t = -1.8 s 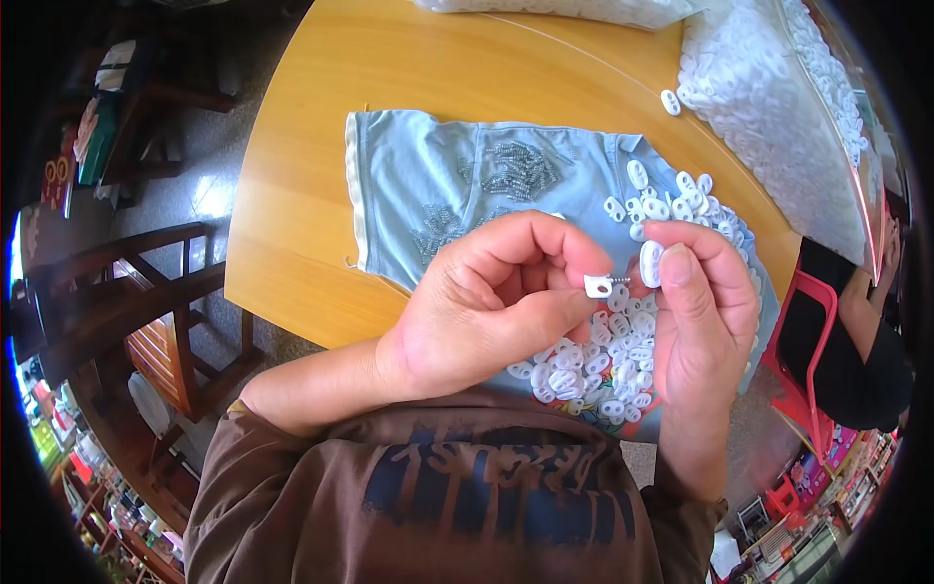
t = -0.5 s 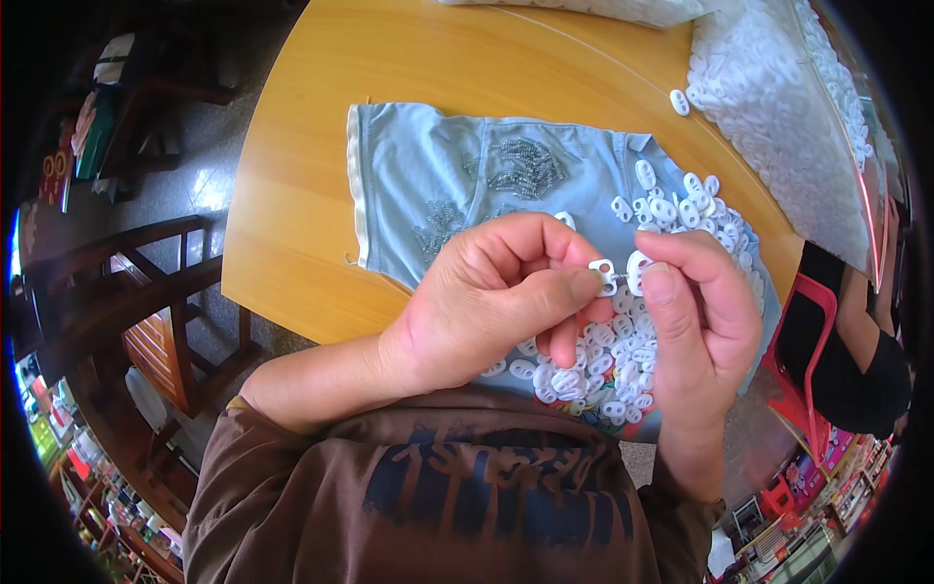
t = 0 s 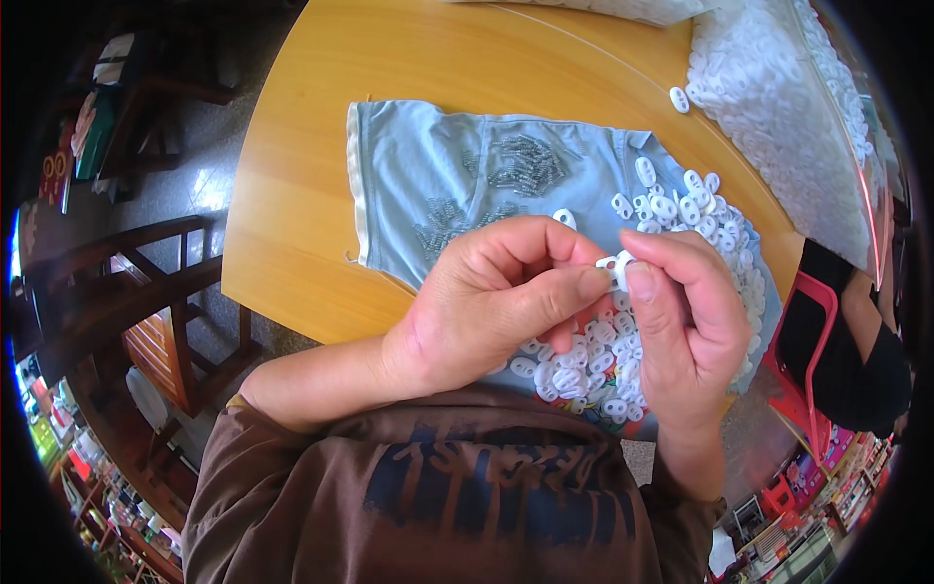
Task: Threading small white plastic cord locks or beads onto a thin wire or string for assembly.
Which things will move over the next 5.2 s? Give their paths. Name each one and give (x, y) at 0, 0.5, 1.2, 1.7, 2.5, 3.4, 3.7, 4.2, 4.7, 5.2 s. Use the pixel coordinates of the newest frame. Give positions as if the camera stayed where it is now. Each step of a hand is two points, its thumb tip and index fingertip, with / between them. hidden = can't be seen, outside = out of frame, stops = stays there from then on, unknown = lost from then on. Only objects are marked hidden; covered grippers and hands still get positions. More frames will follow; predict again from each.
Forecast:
white cord lock plunger: (607, 272) (605, 266) (607, 283) (607, 290) (618, 309) (611, 320) (604, 316) (592, 309) (130, 240) hidden
white oval cord lock housing: (625, 270) (624, 267) (622, 270) (619, 279) (625, 294) (618, 315) (606, 305) (605, 309) (130, 236) hidden
left hand: (591, 278)/(597, 277) (592, 286)/(590, 255) (591, 291)/(587, 270) (595, 308)/(605, 252) (596, 323)/(624, 264) (596, 340)/(621, 293) (598, 330)/(619, 289) (573, 334)/(606, 274) (130, 258)/(120, 232) (245, 251)/(249, 250)
right hand: (633, 271)/(630, 244) (633, 276)/(645, 252) (639, 290)/(634, 243) (634, 295)/(632, 246) (625, 318)/(635, 252) (612, 336)/(622, 286) (606, 325)/(611, 281) (590, 344)/(619, 278) (593, 271)/(593, 242) (570, 250)/(568, 218)

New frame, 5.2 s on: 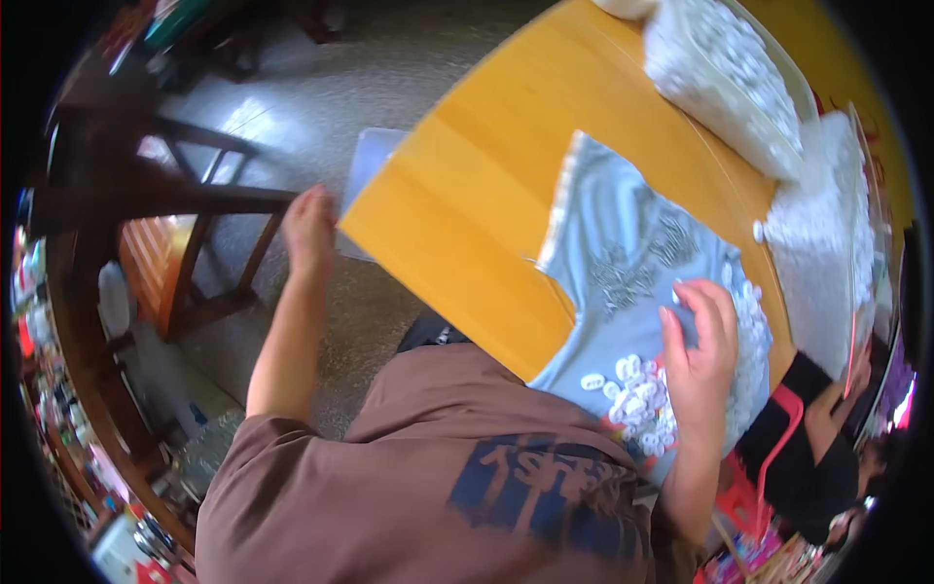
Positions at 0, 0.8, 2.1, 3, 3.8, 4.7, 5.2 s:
small metal spring: hidden hidden (688, 296) (688, 301) (689, 295) (707, 367) (732, 375)
left hand: (321, 191)/(324, 192) (648, 240)/(669, 219) (669, 291)/(670, 285) (647, 270)/(660, 261) (663, 294)/(662, 290) (689, 299)/(721, 299) (714, 284)/(732, 288)
right hand: (673, 313)/(684, 291) (678, 329)/(690, 313) (697, 309)/(708, 296) (691, 317)/(698, 308) (689, 309)/(699, 297) (711, 380)/(709, 368) (736, 386)/(733, 377)

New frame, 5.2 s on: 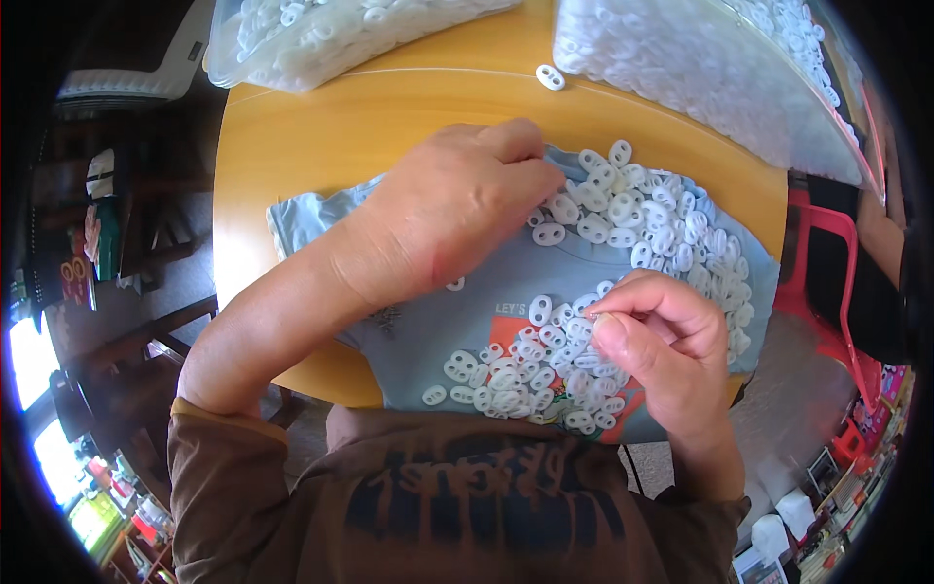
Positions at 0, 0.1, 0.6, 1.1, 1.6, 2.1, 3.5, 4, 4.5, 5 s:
small metal spring: (590, 314) (591, 310) (601, 303) (534, 320) (533, 325) (533, 331) (524, 343) (487, 320) (446, 294) (439, 297)
white cord lock plunger: hidden hidden hidden (520, 306) (509, 333) (508, 346) (517, 333) (499, 324) (426, 289) (420, 291)
left hand: (519, 198)/(548, 183) (519, 197)/(550, 181) (533, 203)/(547, 192) (491, 308)/(508, 291) (490, 352)/(516, 323) (485, 367)/(509, 332) (489, 347)/(511, 321) (479, 344)/(492, 316) (417, 306)/(422, 276) (407, 304)/(412, 275)
right hand: (606, 327)/(595, 316) (608, 325)/(597, 310) (616, 317)/(604, 306) (546, 334)/(535, 317) (539, 352)/(528, 334) (543, 345)/(537, 324) (533, 347)/(530, 336) (513, 340)/(512, 324) (580, 255)/(572, 230) (574, 252)/(574, 240)

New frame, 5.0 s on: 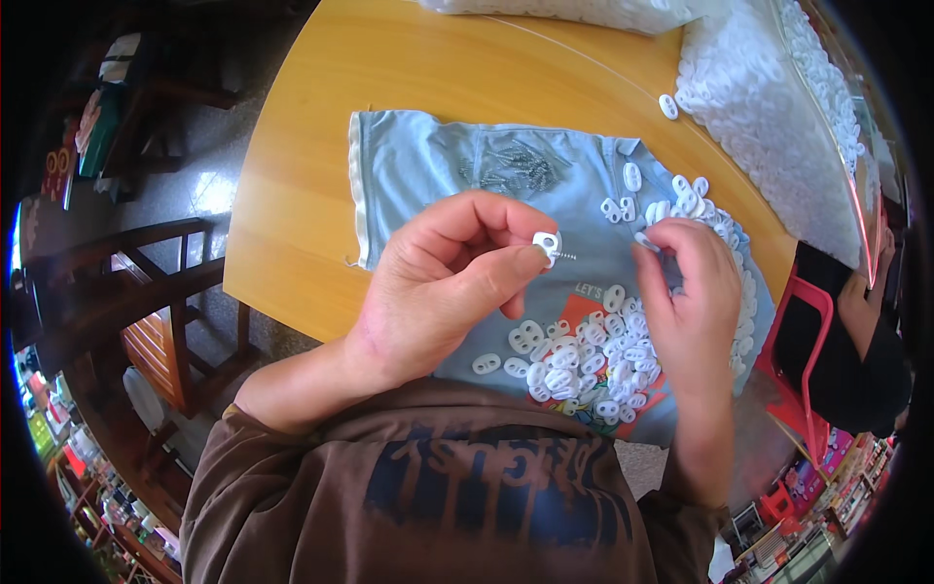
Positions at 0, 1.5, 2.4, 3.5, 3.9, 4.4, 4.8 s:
small metal spring: (566, 257) (577, 416) hidden hidden hidden hidden hidden
white cord lock plunger: (546, 245) (558, 409) (568, 422) (574, 439) (570, 441) (571, 424) (556, 438)
white oval cord lock housing: (645, 239) (603, 415) (588, 417) (584, 442) (577, 440) (575, 424) (567, 438)
left hand: (528, 256)/(539, 228) (551, 418)/(555, 396) (551, 436)/(576, 391) (548, 457)/(589, 404) (547, 453)/(586, 410) (553, 439)/(585, 400) (532, 444)/(568, 408)
right hand: (652, 253)/(661, 243) (611, 440)/(623, 393) (594, 439)/(611, 407) (571, 454)/(600, 429) (568, 450)/(594, 431) (569, 437)/(586, 421) (549, 454)/(586, 437)

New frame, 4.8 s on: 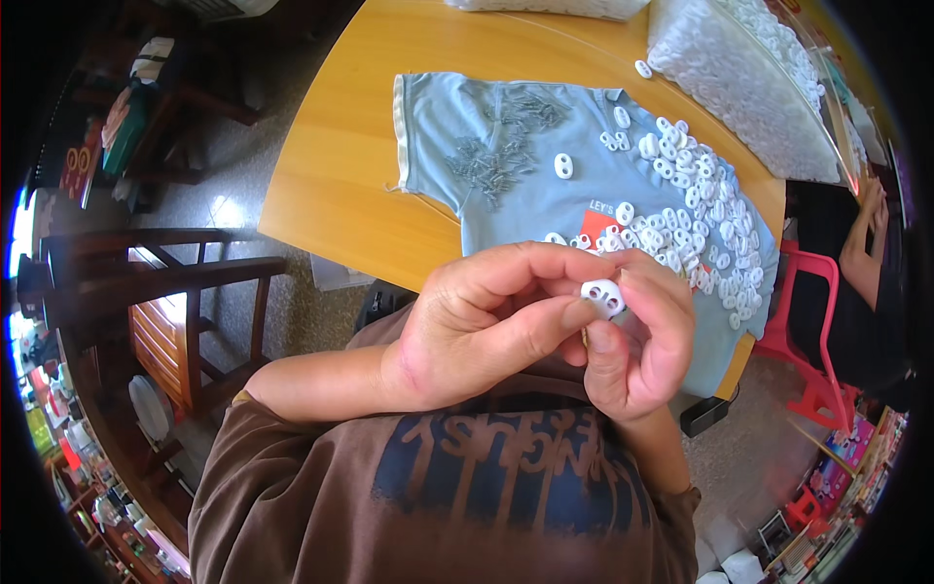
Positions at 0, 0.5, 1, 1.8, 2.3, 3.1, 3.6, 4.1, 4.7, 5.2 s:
white cord lock plunger: (595, 296) (250, 247) hidden hidden hidden hidden hidden hidden hidden hidden
white oval cord lock housing: (606, 296) (251, 244) hidden hidden hidden hidden hidden hidden hidden hidden
white cord lock plunger: hidden hidden hidden hidden hidden hidden hidden (632, 312) (599, 346) (536, 287)
left hand: (572, 308)/(600, 270) (244, 252)/(245, 231) (244, 248)/(234, 243) (559, 268)/(579, 248) (545, 246)/(555, 230) (617, 310)/(643, 297) (638, 310)/(661, 301) (596, 315)/(614, 301) (589, 339)/(606, 326) (526, 295)/(544, 281)
right hand: (591, 321)/(624, 277) (632, 265)/(636, 249) (654, 253)/(655, 241) (701, 285)/(699, 270) (701, 286)/(699, 274) (673, 300)/(685, 277) (691, 309)/(699, 292) (638, 326)/(649, 298) (604, 344)/(609, 329) (567, 162)/(571, 153)

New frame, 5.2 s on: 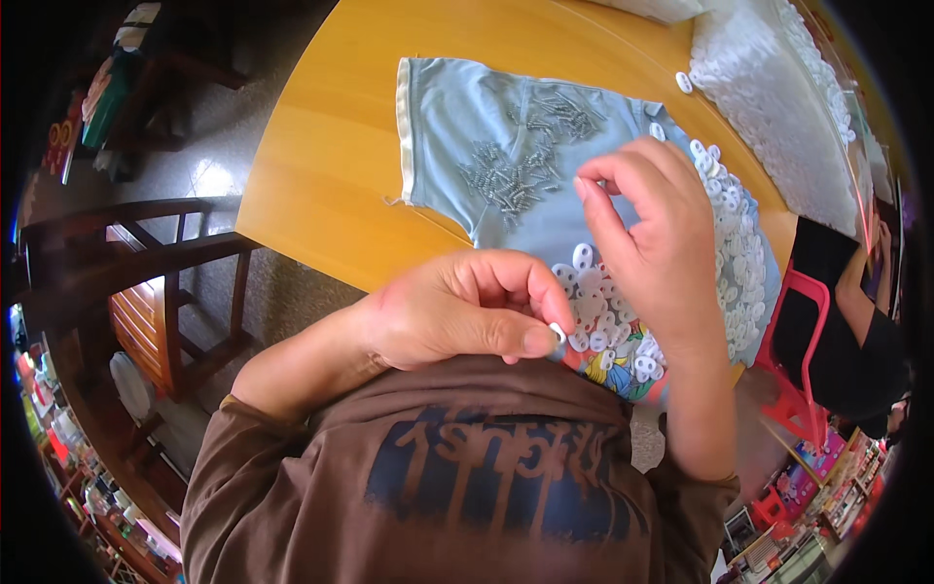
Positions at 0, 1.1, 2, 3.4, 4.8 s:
white cord lock plunger: (558, 333) (520, 263) (564, 313) (551, 304) (513, 258)
small metal spring: hidden (579, 209) (569, 325) (566, 319) (533, 268)
left hand: (546, 341)/(566, 326) (511, 277)/(528, 259) (550, 322)/(565, 299) (535, 313)/(545, 291) (500, 263)/(510, 242)
right hand: (601, 185)/(608, 177) (588, 222)/(597, 213) (583, 330)/(604, 329) (569, 335)/(581, 310) (602, 201)/(605, 171)

